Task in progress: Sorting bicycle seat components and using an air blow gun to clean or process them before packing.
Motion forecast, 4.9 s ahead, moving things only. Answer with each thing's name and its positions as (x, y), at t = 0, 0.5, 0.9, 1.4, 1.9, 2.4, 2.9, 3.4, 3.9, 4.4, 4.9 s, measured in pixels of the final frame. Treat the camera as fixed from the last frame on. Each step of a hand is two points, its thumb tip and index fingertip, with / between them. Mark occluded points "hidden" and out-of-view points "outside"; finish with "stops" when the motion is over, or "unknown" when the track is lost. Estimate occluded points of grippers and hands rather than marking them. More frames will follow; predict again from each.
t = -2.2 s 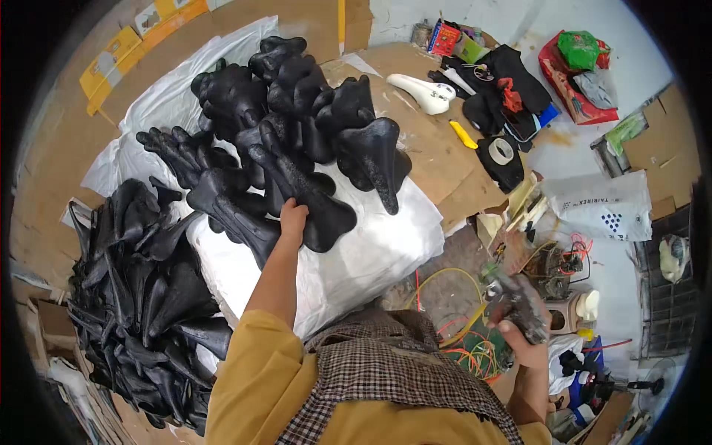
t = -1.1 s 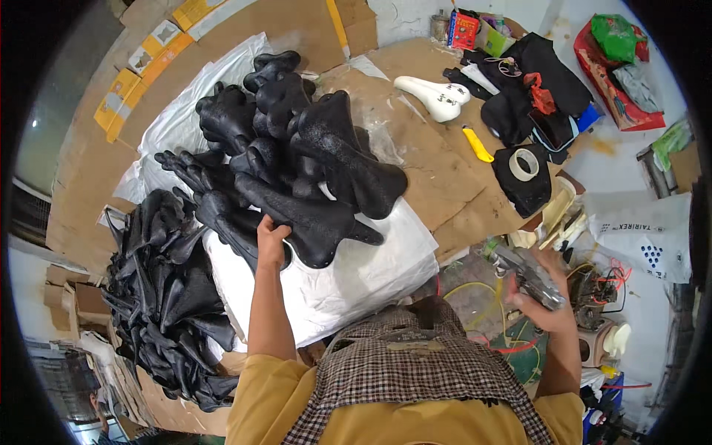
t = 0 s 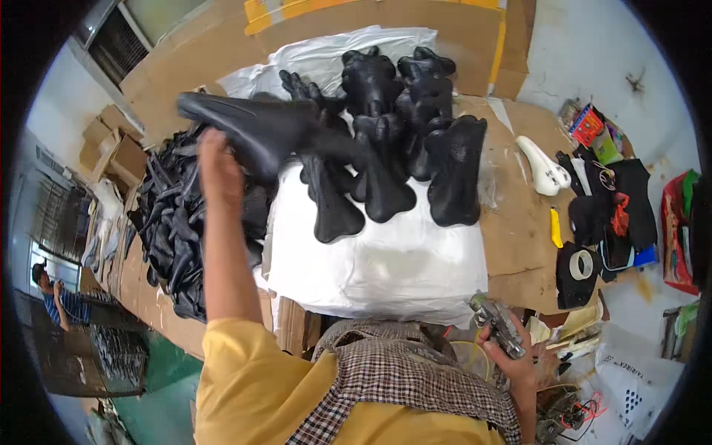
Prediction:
metal air spray gun: (498, 325) (438, 290) (389, 284) (346, 233) (337, 213) (345, 218) (334, 229) (371, 284) (418, 306) (427, 325) (445, 286)
black bicycle saddle piece: (323, 142) (258, 140) (258, 140) (258, 140) (258, 140) (258, 140) (255, 156) (174, 105) hidden hidden hidden
black bicycle saddle piece: hidden (280, 127) (280, 127) (291, 130) (290, 130) (261, 104) hidden hidden hidden hidden hidden
black bicycle saddle piece: (332, 206) (332, 206) (332, 206) (332, 206) (332, 206) (332, 206) (332, 206) (332, 206) (334, 207) (373, 177) (308, 153)
left hand: (220, 134)/(222, 131) (265, 206)/(264, 202) (278, 148)/(279, 146) (295, 125)/(293, 130) (277, 119)/(276, 124) (252, 103)/(254, 105) (252, 164)/(250, 164) (165, 138)/(173, 147) (331, 217)/(332, 206) (378, 189)/(380, 176) (300, 164)/(303, 146)
right hand: (486, 343)/(497, 310) (416, 318)/(429, 275) (366, 303)/(393, 274) (330, 244)/(354, 228) (323, 223)/(342, 208) (330, 228)/(350, 213) (319, 246)/(337, 218) (349, 303)/(379, 270) (385, 324)/(424, 286) (403, 344)/(430, 311) (417, 301)/(446, 271)

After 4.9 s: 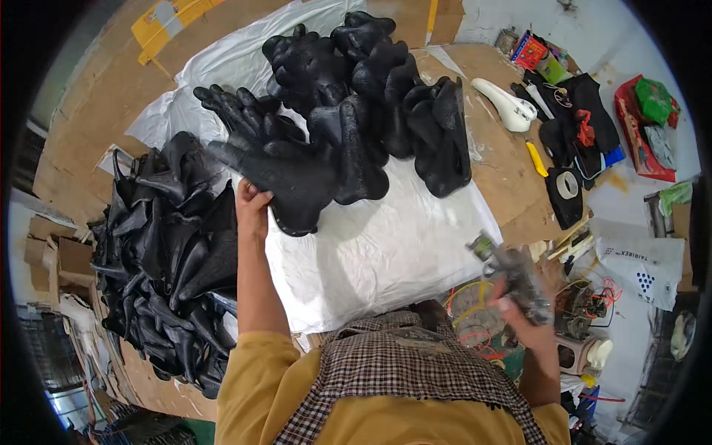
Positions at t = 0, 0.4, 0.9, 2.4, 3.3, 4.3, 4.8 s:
metal air spray gun: (516, 278) (493, 293) (435, 298) (457, 312) (430, 288) (419, 296) (454, 288)
black bicycle saddle piece: (287, 184) (356, 165) (139, 198) hidden hidden hidden hidden
black bicycle saddle piece: (359, 169) (375, 179) (169, 173) hidden hidden hidden hidden
black bicycle saddle piece: (277, 177) (277, 177) (277, 177) (281, 180) (335, 132) hidden hidden
black bicycle saddle piece: hidden hidden hidden hidden hidden (290, 171) (301, 156)
left hand: (269, 195)/(263, 172) (354, 162)/(344, 149) (118, 247)/(131, 231) (266, 177)/(262, 168) (319, 125)/(316, 115) (265, 164)/(263, 158) (284, 159)/(288, 152)
right hand: (499, 303)/(507, 262) (483, 315)/(490, 278) (432, 326)/(427, 281) (437, 337)/(464, 288) (414, 310)/(428, 270) (400, 325)/(415, 282) (441, 314)/(452, 270)

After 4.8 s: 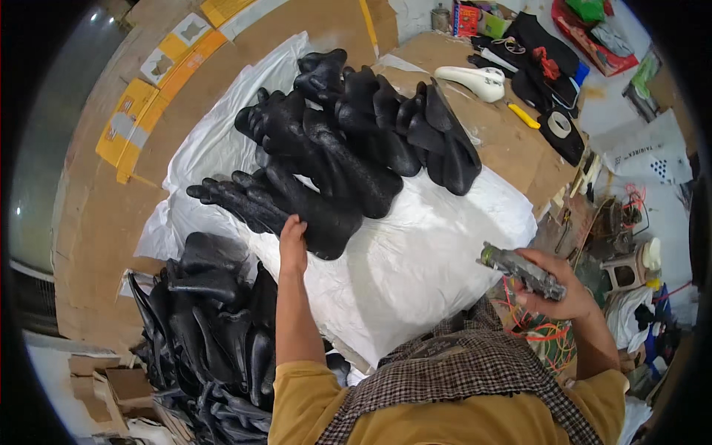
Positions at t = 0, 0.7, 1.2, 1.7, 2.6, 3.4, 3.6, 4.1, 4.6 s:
metal air spray gun: (524, 271) (527, 268) (523, 245) (510, 250) (504, 261) (504, 219) (492, 223) (463, 267) (484, 234)
black bicycle saddle piece: (320, 215) (367, 197) (278, 191) (334, 156) (185, 308) hidden hidden hidden hidden
black bicycle saddle piece: hidden hidden hidden hidden (341, 208) (323, 203) (308, 181) (251, 222) (264, 246)
left hand: (306, 225)/(306, 216) (361, 208)/(353, 199) (262, 199)/(257, 183) (315, 147)/(309, 145) (176, 371)/(175, 349) (326, 220)/(321, 211) (303, 191)/(303, 177) (271, 238)/(252, 228) (273, 253)/(265, 242)
right hand: (523, 300)/(516, 257) (523, 296)/(522, 253) (522, 271)/(520, 226) (506, 276)/(502, 235) (505, 289)/(496, 244) (499, 247)/(491, 202) (490, 249)/(483, 212) (469, 292)/(455, 256) (484, 263)/(475, 218)

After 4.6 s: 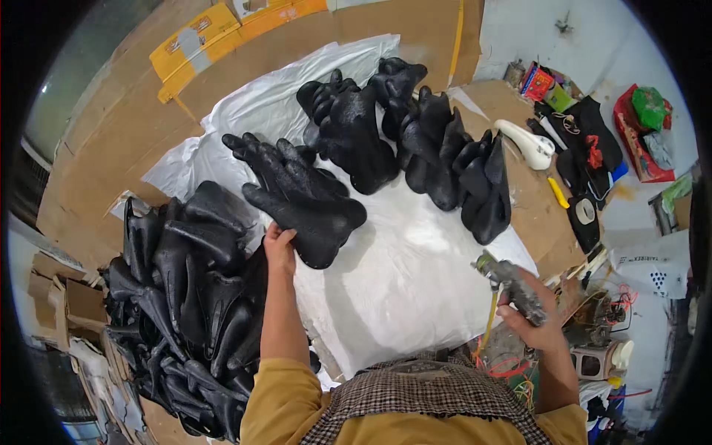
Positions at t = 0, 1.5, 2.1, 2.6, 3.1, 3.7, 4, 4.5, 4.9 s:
metal air spray gun: (512, 287) (461, 301) (468, 312) (490, 297) (480, 281) (474, 286) (447, 295) (454, 297) (466, 289)
black bicycle saddle piece: (311, 225) (95, 218) hidden hidden hidden hidden hidden hidden hidden
black bicycle saddle piece: hidden (303, 203) (318, 229) (295, 254) (263, 229) (310, 194) (322, 208) (324, 208) (282, 225)
left hand: (293, 231)/(289, 217) (104, 269)/(113, 258) (299, 235)/(291, 226) (297, 274)/(286, 262) (265, 255)/(259, 239) (314, 214)/(309, 211) (320, 223)/(313, 218) (332, 228)/(322, 229) (289, 244)/(281, 238)
right hand: (504, 312)/(509, 271) (460, 327)/(456, 288) (463, 341)/(459, 296) (471, 333)/(475, 279) (462, 315)/(464, 258) (464, 317)/(465, 269) (443, 323)/(440, 279) (451, 325)/(445, 282) (463, 313)/(460, 273)

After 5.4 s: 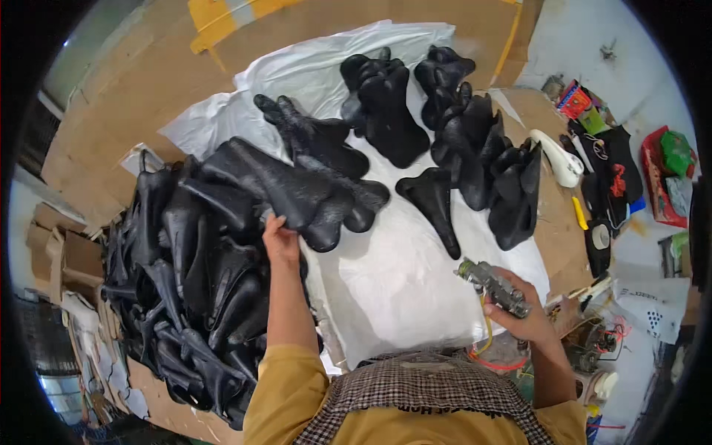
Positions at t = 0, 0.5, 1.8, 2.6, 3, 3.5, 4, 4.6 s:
metal air spray gun: (494, 287) (485, 299) (492, 283) (548, 245) (498, 267) (494, 282) (561, 329) (626, 315)
black bicycle saddle piece: (429, 199) (429, 199) (319, 234) (321, 152) (395, 124) (343, 128) hidden hidden
black bicycle saddle piece: (289, 191) (146, 165) hidden hidden hidden hidden hidden hidden
left hand: (280, 219)/(278, 209) (154, 206)/(158, 199) (301, 241)/(306, 228) (320, 171)/(314, 165) (375, 137)/(380, 118) (287, 157)/(284, 139) (239, 255)/(245, 247) (480, 162)/(470, 151)
right hand: (488, 311)/(490, 271) (482, 322)/(484, 282) (487, 310)/(488, 264) (530, 271)/(543, 225) (490, 288)/(496, 255) (484, 305)/(487, 268) (551, 349)/(561, 316) (617, 332)/(626, 303)

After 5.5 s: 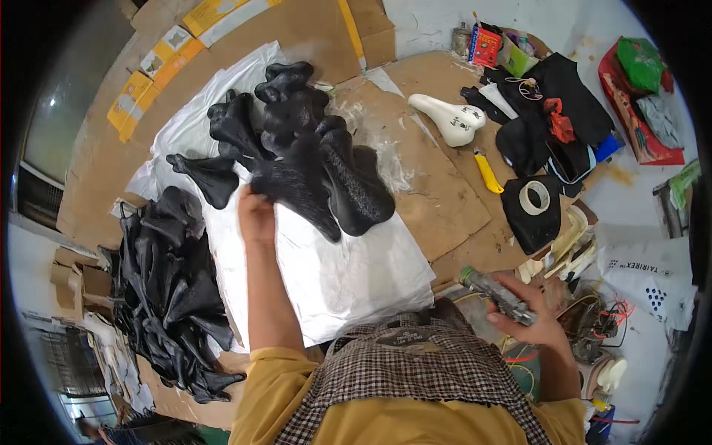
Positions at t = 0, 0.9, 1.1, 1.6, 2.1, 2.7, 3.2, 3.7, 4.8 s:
metal air spray gun: (498, 295) (485, 298) (505, 283) (477, 277) (415, 253) (486, 262) (512, 278) (510, 246) (510, 207)
black bicycle saddle piece: (298, 186) (326, 192) (250, 191) (330, 199) (94, 344) hidden hidden hidden hidden
black bicycle saddle piece: hidden hidden hidden hidden (338, 185) (338, 185) (342, 176) (278, 210) (264, 209)
left hand: (261, 197)/(257, 182) (307, 203)/(296, 181) (238, 210)/(226, 188) (314, 195)/(303, 175) (102, 295)/(108, 298) (253, 265)/(256, 261) (331, 191)/(327, 179) (276, 231)/(276, 211) (266, 237)/(260, 218)
right hand: (496, 320)/(496, 277) (479, 321)/(483, 277) (490, 314)/(498, 263) (469, 302)/(468, 265) (418, 275)/(412, 254) (484, 285)/(475, 249) (503, 304)/(505, 257) (500, 278)/(498, 230) (506, 227)/(501, 193)

